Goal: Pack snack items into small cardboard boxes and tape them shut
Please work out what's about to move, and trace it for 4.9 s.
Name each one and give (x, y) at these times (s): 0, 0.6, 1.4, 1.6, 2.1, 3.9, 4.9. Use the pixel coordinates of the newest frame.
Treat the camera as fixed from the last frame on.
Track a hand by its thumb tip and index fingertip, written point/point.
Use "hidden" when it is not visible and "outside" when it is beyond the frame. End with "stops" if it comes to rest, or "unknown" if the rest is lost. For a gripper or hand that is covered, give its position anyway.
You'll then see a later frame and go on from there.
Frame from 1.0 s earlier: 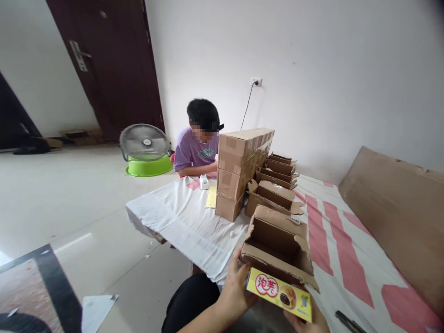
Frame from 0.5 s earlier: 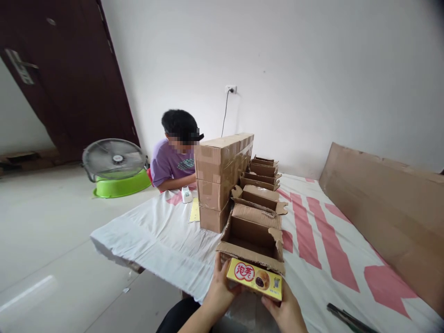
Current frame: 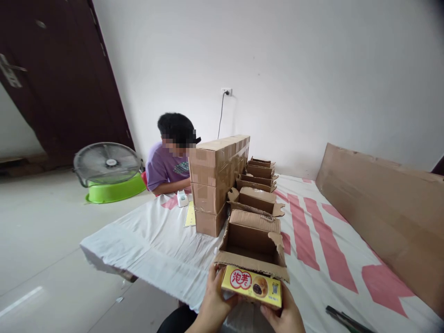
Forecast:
small open cardboard box: (253, 247) (253, 247) (253, 251) (253, 250) (250, 250) (230, 247) (238, 248)
left hand: (236, 294)/(232, 268) (233, 280)/(228, 262) (238, 258)/(238, 235) (236, 259)/(237, 235) (234, 251)/(237, 233) (242, 218)/(241, 221) (246, 227)/(240, 232)
right hand: (266, 303)/(272, 281) (264, 293)/(269, 276) (257, 288)/(269, 254) (256, 292)/(266, 258) (265, 263)/(275, 237) (239, 222)/(239, 225) (245, 229)/(243, 228)

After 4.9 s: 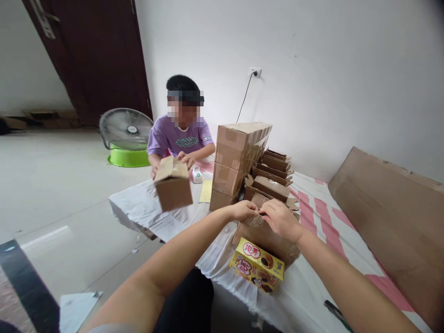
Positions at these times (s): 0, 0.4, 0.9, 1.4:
small open cardboard box: (269, 232) (269, 234) (273, 235) (276, 238)
right hand: (263, 216)/(261, 214) (264, 219)/(259, 221) (285, 230)/(282, 237) outside

